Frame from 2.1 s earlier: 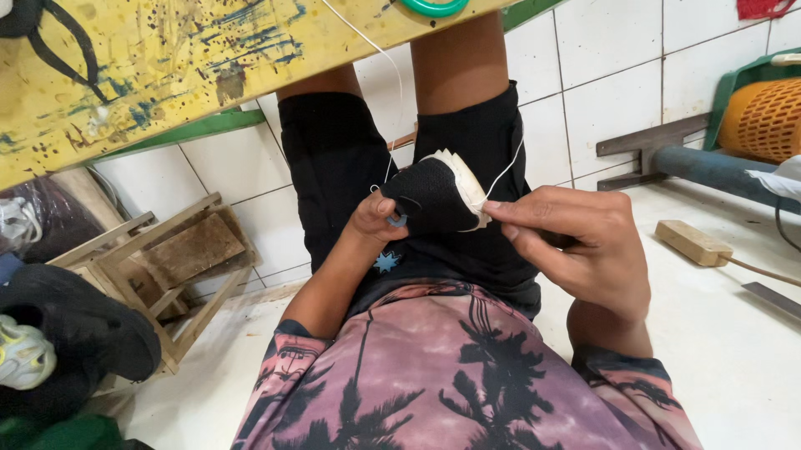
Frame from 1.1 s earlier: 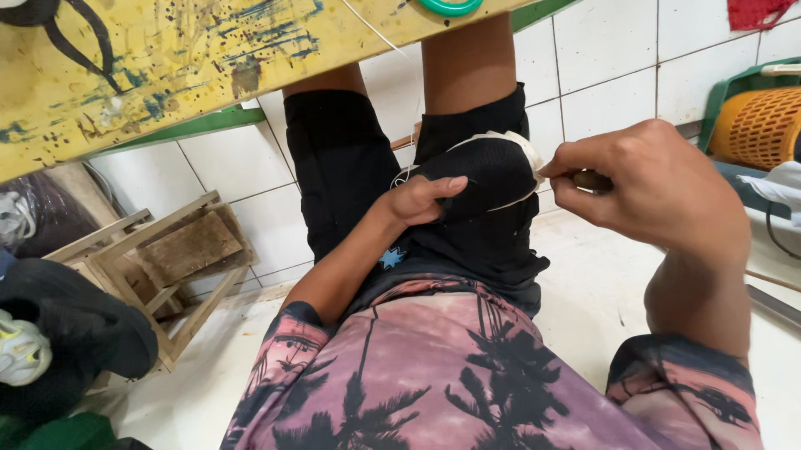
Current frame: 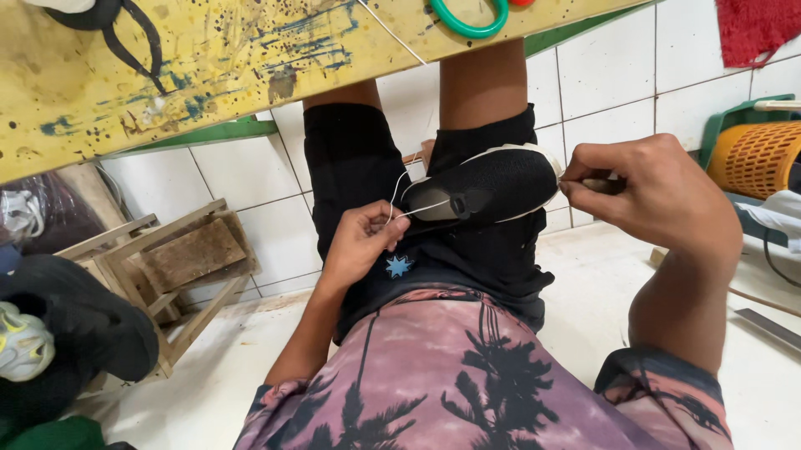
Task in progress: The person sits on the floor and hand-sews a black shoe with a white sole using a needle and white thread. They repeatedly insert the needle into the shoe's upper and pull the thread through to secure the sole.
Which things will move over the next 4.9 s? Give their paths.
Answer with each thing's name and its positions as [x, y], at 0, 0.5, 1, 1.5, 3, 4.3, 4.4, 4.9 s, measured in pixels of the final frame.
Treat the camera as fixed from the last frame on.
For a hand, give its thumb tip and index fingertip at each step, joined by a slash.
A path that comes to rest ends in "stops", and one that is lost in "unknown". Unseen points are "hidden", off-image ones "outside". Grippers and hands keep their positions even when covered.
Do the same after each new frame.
wooden-handled sewing awl: [596, 185] [595, 185] [592, 187] [592, 184] [577, 187] [594, 225] [580, 219] [617, 217]
white thread: [398, 210] [316, 202] [388, 204] [376, 222] [399, 183] [620, 185] [602, 173] [579, 194]
left hand: [408, 220]/[403, 229] [309, 185]/[320, 188] [413, 209]/[421, 174] [388, 215]/[383, 219] [464, 153]/[504, 182] [428, 192]/[421, 200] [425, 191]/[433, 201] [426, 195]/[438, 199]
right hand: [575, 191]/[576, 193] [571, 187]/[572, 195] [563, 189]/[570, 199] [563, 189]/[571, 193] [564, 194]/[563, 199] [646, 194]/[633, 203] [628, 181]/[613, 190] [614, 200]/[602, 213]

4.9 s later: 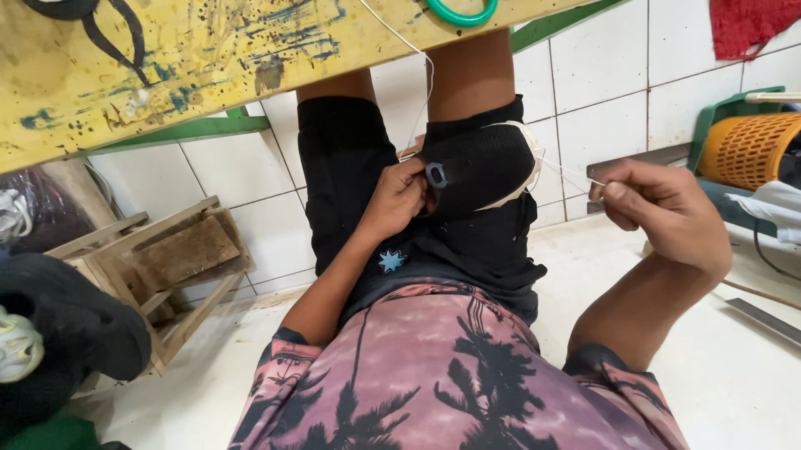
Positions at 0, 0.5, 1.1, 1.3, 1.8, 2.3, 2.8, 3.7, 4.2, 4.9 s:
black shoe with white sole: [481, 169] [473, 166] [471, 169] [468, 167] [476, 166] [483, 164] [478, 164] [477, 168] [445, 181] [440, 186]
wooden-handled sewing awl: [611, 204] [589, 196] [563, 187] [607, 196] hidden hidden hidden hidden [625, 180] [552, 204]
white thread: [571, 175] [595, 156] [538, 144] [562, 155] [540, 145] [371, 176] [356, 186] [552, 162] [545, 137] [537, 132]
left hand: [419, 185]/[432, 189] [418, 181]/[425, 182] [421, 182]/[436, 183] [416, 182]/[425, 185] [416, 194]/[420, 209] [299, 184]/[288, 199] [274, 182]/[265, 194] [443, 187]/[462, 168] [402, 178]/[423, 189] [397, 184]/[416, 195]
right hand: [608, 187]/[596, 200] [658, 173]/[630, 155] [537, 183]/[529, 144] [609, 163]/[600, 191] [499, 160]/[527, 122] [515, 147]/[556, 173] [517, 141]/[559, 180] [508, 158]/[549, 187] [608, 146]/[607, 109] [528, 187]/[510, 178]

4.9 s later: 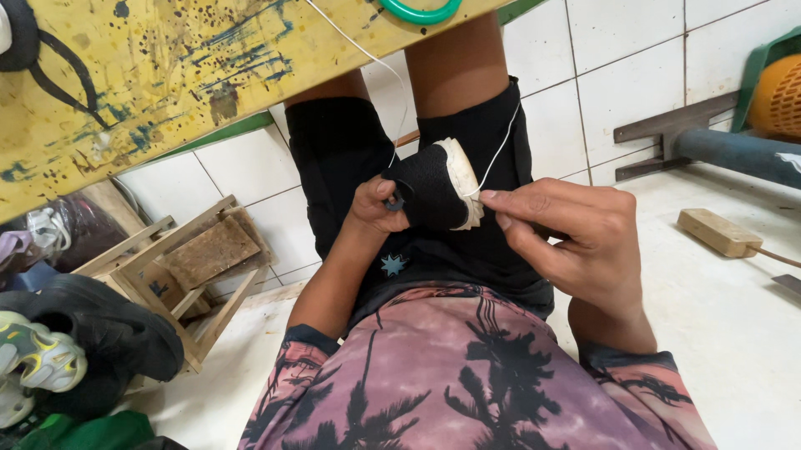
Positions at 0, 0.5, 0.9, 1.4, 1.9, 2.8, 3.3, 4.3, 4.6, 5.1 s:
black shoe with white sole: [433, 185] [428, 190] [434, 187] [450, 175] [462, 171] [442, 181] [457, 173] [487, 156] [483, 157] [475, 158]
wooden-handled sewing awl: [533, 225] [525, 233] [533, 225] [553, 198] [545, 183] [553, 172] [549, 183] [551, 169] [554, 171] [589, 156]
white thread: [497, 155] [497, 155] [497, 155] [497, 155] [497, 155] [294, 252] [361, 231] [402, 171] [401, 164] [536, 153]
left hand: [389, 187]/[409, 197] [385, 188]/[402, 198] [392, 187]/[410, 200] [423, 199]/[457, 182] [438, 207]/[466, 185] [354, 222]/[355, 232] [358, 178]/[438, 185] [449, 186]/[466, 157] [447, 180]/[463, 164] [436, 155]/[461, 165]
right hand: [507, 205]/[485, 199] [494, 217]/[473, 208] [503, 209]/[482, 203] [533, 187]/[485, 163] [523, 177]/[497, 164] [523, 175]/[524, 176] [514, 184]/[517, 180] [532, 172]/[537, 176] [535, 167]/[535, 168] [568, 131]/[572, 148]

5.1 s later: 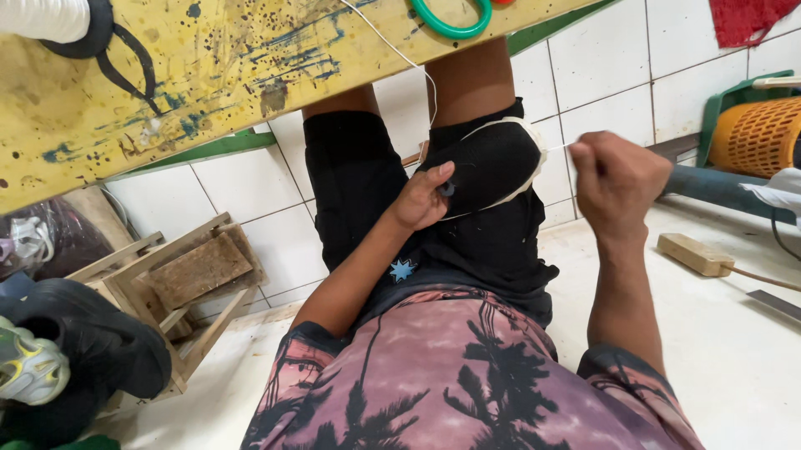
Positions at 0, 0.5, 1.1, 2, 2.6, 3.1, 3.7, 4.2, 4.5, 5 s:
black shoe with white sole: [486, 167] [476, 162] [471, 163] [467, 165] [468, 163] [483, 161] [473, 161] [463, 172] stops
wooden-handled sewing awl: [593, 160] [618, 187] [611, 185] [527, 176] hidden hidden hidden hidden hidden hidden
white thread: [556, 148] [607, 147] [583, 140] [525, 151] [531, 131] [381, 196] [400, 198] [409, 209] [408, 215] [408, 198]
left hand: [450, 165]/[473, 173] [425, 205]/[433, 191] [418, 193]/[410, 204] [422, 188]/[418, 203] [425, 198]/[422, 214] [311, 194]/[299, 208] [366, 218]/[389, 236] [362, 188]/[370, 214] [368, 196]/[374, 225] [397, 208]/[415, 213]
right hand: [576, 137]/[577, 155] [675, 151]/[663, 156] [638, 132]/[625, 146] [526, 150]/[517, 159] [518, 156]/[541, 104] [505, 140]/[541, 150] [489, 158]/[539, 169] [476, 164]/[532, 192] [472, 159]/[526, 192] [475, 151]/[527, 184]

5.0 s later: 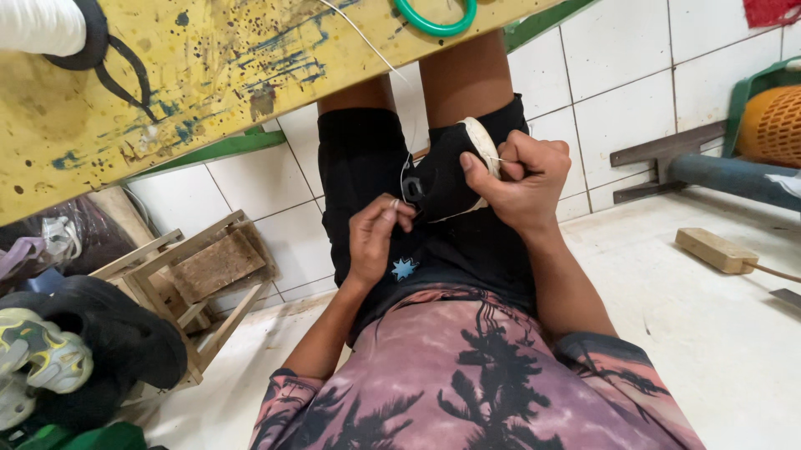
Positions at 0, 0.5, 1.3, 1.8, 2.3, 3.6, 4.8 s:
black shoe with white sole: [451, 171] [456, 159] [478, 176] [457, 213] [439, 220] [459, 167] [463, 171]
wooden-handled sewing awl: hidden hidden [541, 150] [568, 174] [545, 256] [519, 162] [550, 116]
white thread: [400, 200] [515, 135] [420, 178] [528, 186] [517, 108] stops
left hand: [392, 209]/[413, 214] [451, 223]/[447, 170] [479, 259]/[463, 215] [459, 275]/[473, 237] [458, 283]/[436, 281] [453, 231]/[456, 190] [457, 227]/[471, 183]
right hand: [467, 152]/[522, 184] [474, 132]/[527, 161] [505, 143]/[547, 164] [575, 147]/[569, 110] [508, 238]/[503, 226] [497, 152]/[500, 125] [528, 115]/[502, 110]

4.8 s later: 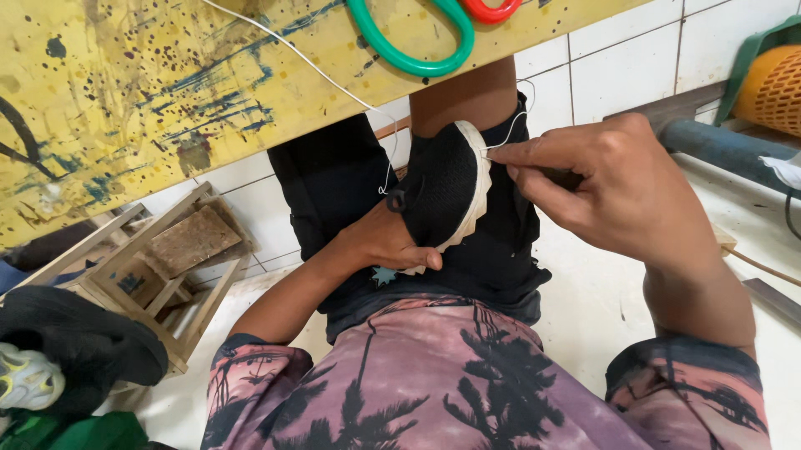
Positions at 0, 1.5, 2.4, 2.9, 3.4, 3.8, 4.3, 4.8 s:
black shoe with white sole: [446, 190] [440, 186] [452, 206] [452, 224] [443, 226] [436, 224] [435, 227] [445, 211]
wooden-handled sewing awl: [551, 174] [528, 151] [551, 161] [551, 166] [548, 169] [542, 173] [541, 178] [534, 181]
white thread: [513, 125] [513, 125] [385, 214] [375, 217] [284, 212] [357, 252] [351, 257] [370, 221]
left hand: [439, 261]/[454, 198] [456, 251]/[447, 167] [394, 272]/[390, 261] [369, 233]/[370, 216] [296, 241]/[275, 218] [340, 236]/[295, 231] [348, 259]/[350, 258] [425, 303]/[412, 265]
right hand: [525, 169]/[493, 159] [501, 153]/[457, 150] [519, 175]/[515, 169] [524, 175]/[524, 174] [517, 180]/[521, 179] [512, 181]/[517, 180] [516, 185]/[512, 183] [501, 190]/[503, 188]

